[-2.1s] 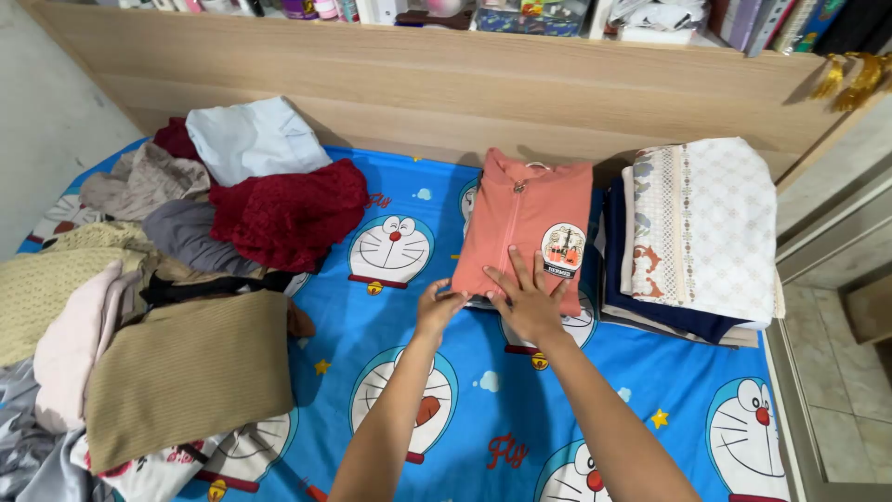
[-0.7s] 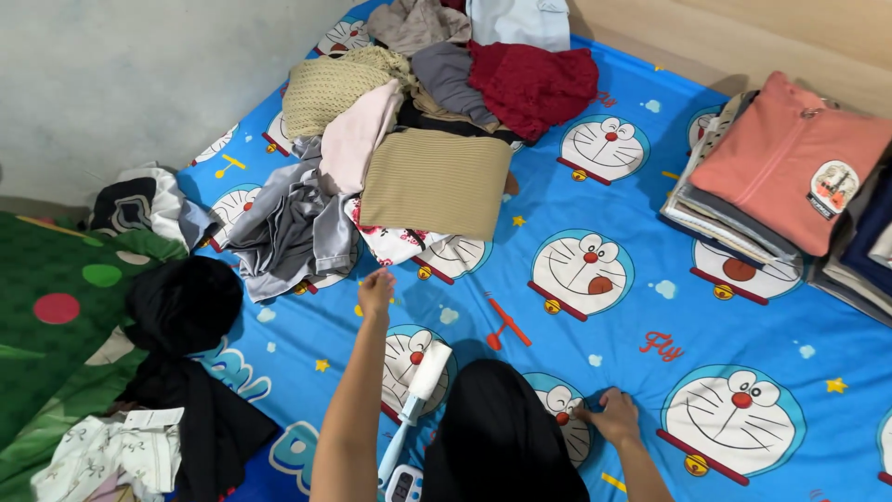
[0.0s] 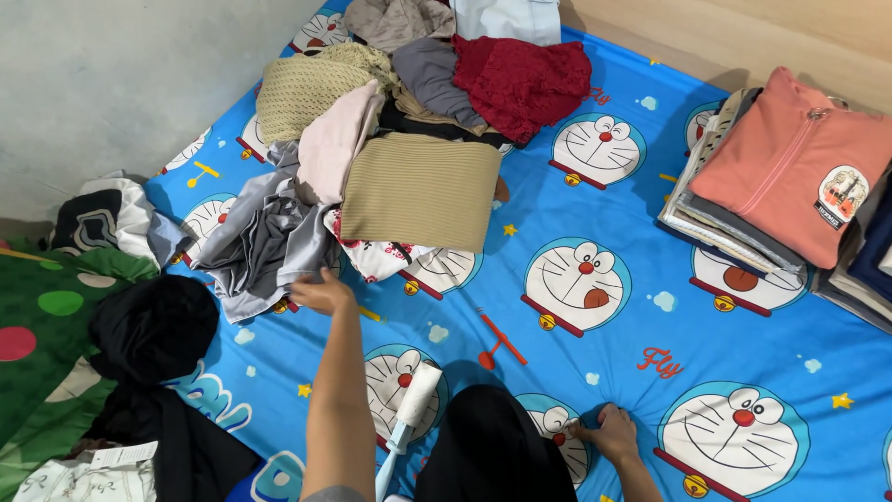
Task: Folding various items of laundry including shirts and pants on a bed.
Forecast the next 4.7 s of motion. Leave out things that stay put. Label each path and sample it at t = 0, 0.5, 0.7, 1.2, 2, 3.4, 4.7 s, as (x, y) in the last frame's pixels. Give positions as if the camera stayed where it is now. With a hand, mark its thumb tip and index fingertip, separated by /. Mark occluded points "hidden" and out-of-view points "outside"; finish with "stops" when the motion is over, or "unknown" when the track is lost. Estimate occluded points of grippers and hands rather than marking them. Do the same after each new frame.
light gray satin pants: (307, 251) (302, 245) (304, 247) (313, 251) (441, 221) (708, 315) (848, 445)
left hand: (327, 270)/(314, 277) (312, 249)/(310, 250) (311, 252)/(302, 247) (301, 269)/(299, 273) (499, 270)/(503, 248) (529, 205)/(529, 198) outside
right hand: (569, 432)/(602, 422) (569, 432)/(603, 424) (570, 434)/(602, 427) (575, 439)/(605, 428) (615, 402)/(601, 392) outside outside/(869, 387)

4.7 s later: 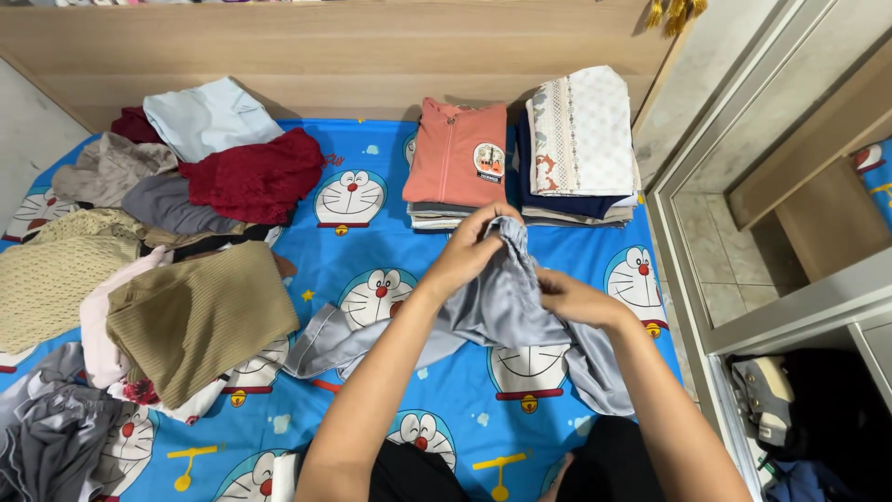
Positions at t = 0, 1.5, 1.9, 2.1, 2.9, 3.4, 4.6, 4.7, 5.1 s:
light gray satin pants: (502, 307) (528, 229) (531, 232) (505, 280) (513, 309) (512, 319) (500, 312) (502, 301) (500, 296)
left hand: (508, 233)/(516, 222) (457, 183)/(462, 164) (405, 226)/(391, 187) (376, 299)/(381, 277) (368, 338)/(358, 330) (398, 288)/(374, 293) (322, 316)/(337, 319) (314, 304)/(326, 304) (343, 350)/(329, 353)
right hand: (536, 290)/(515, 269) (595, 241)/(600, 227) (622, 260)/(636, 228) (560, 328)/(555, 308) (570, 420)/(564, 416) (641, 312)/(654, 299) (729, 353)/(737, 346) (761, 339)/(772, 336) (685, 363)/(692, 362)

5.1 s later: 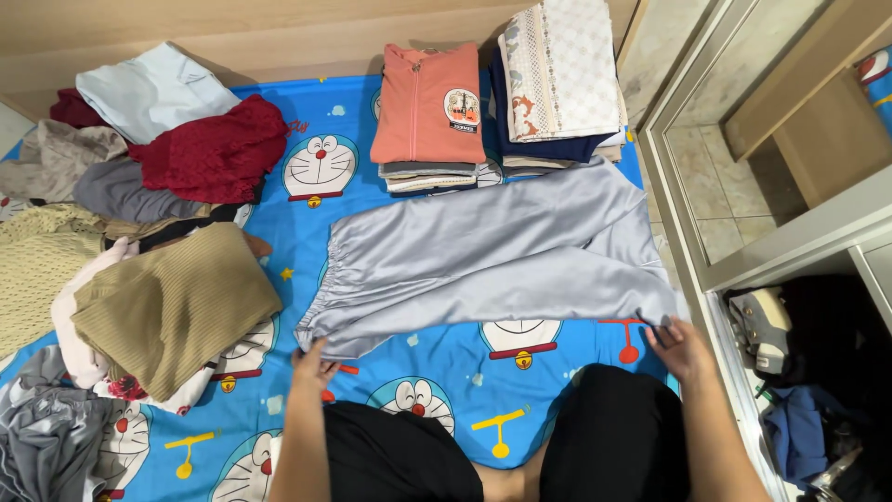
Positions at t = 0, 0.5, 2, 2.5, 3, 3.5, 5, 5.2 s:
light gray satin pants: (481, 265) (500, 260) (505, 249) (510, 258) (493, 288) (488, 232) (478, 303) (472, 293)
left hand: (324, 335)/(310, 339) (326, 309)/(341, 300) (321, 266)/(329, 272) (324, 298)/(323, 292) (310, 364)/(314, 361) (167, 243)/(198, 220) (337, 260)/(310, 254) (334, 260)/(317, 261)
right hand: (676, 316)/(682, 314) (692, 282)/(677, 277) (669, 251)/(657, 246) (721, 262)/(707, 258) (703, 320)/(677, 310) (799, 216)/(846, 184) (641, 241)/(644, 242) (650, 209)/(647, 207)

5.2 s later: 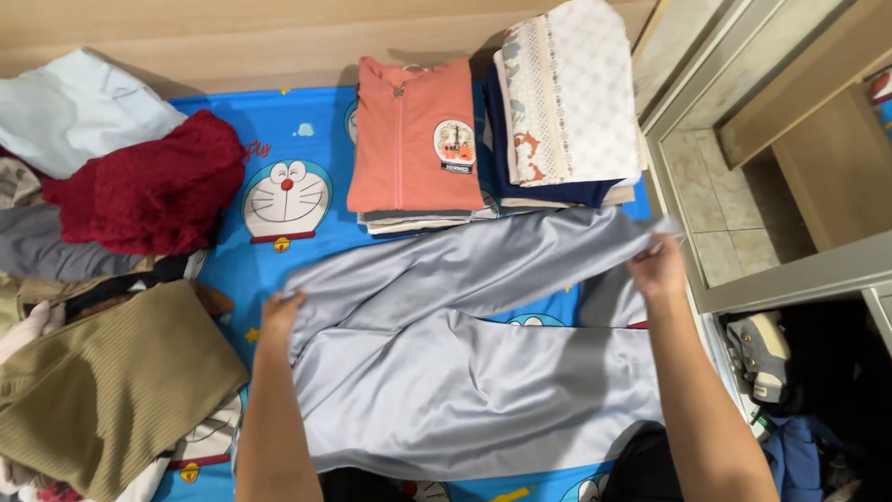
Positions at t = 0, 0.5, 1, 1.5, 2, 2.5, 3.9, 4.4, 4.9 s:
light gray satin pants: (460, 328) (480, 331) (466, 340) (449, 329) (475, 355) (480, 354) (451, 333) (438, 354) (449, 347)
left hand: (303, 289)/(284, 288) (243, 306)/(233, 285) (253, 346)/(246, 334) (189, 299)/(181, 288) (256, 414)/(251, 397) (250, 417)/(241, 420) (88, 375)/(95, 364) (126, 426)/(128, 421) (91, 367)/(99, 359)
right hand: (655, 237)/(650, 233) (687, 312)/(708, 294) (614, 239)/(603, 216) (751, 217)/(752, 213) (716, 404)/(715, 399) (715, 403)/(711, 404) (765, 331)/(770, 337) (686, 366)/(672, 369) (794, 335)/(787, 341)

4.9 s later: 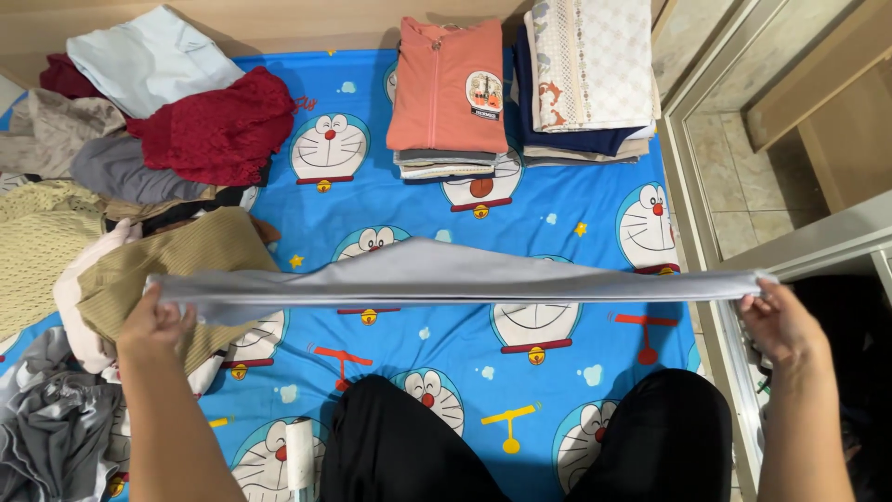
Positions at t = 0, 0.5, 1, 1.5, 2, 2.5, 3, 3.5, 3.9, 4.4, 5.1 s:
light gray satin pants: (453, 276) (414, 223) (425, 284) (438, 281) (437, 273) (488, 272) (523, 270) (537, 272) (540, 269) (549, 269) (486, 273)
left hand: (151, 281)/(157, 276) (46, 251)/(64, 236) (183, 334)/(191, 338) (213, 327)/(216, 328) (244, 293)/(237, 284) (388, 321)/(383, 304) (421, 326)/(409, 307) (441, 328)/(429, 329) (445, 330)/(435, 334) (435, 334)/(435, 341) (410, 334)/(405, 341)
right hand: (767, 278)/(760, 283) (770, 231)/(761, 226) (659, 304)/(662, 307) (676, 304)/(691, 293) (551, 283)/(545, 268) (460, 279)/(467, 275) (615, 244)/(606, 250) (646, 252)/(651, 256) (652, 251)/(672, 251) (430, 248)/(454, 236) (405, 234)/(401, 232)

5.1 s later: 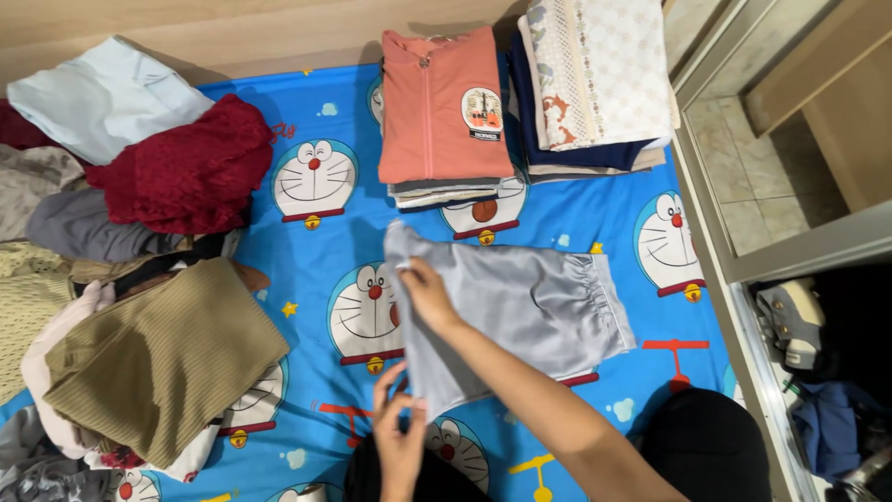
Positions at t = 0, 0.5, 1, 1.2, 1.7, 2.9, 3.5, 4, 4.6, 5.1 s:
light gray satin pants: (502, 314) (533, 317) (556, 306) (552, 309) (556, 302) (565, 356) (649, 68) (595, 51) (605, 50) (605, 50)
left hand: (426, 398)/(422, 407) (572, 396)/(573, 389) (508, 354)/(490, 345) (507, 356)/(494, 356) (510, 362)/(499, 369) (577, 311)/(560, 287) (559, 59)/(550, 53) (544, 85)/(528, 87) (534, 176)/(524, 164) (330, 386)/(327, 369)
right hand: (407, 271)/(402, 268) (570, 289)/(576, 272) (595, 299)/(615, 277) (599, 306)/(617, 291) (589, 307)/(612, 305) (611, 308)/(599, 299) (709, 97)/(729, 30) (652, 95)/(657, 77) (561, 344)/(563, 348) (564, 337)/(561, 331)

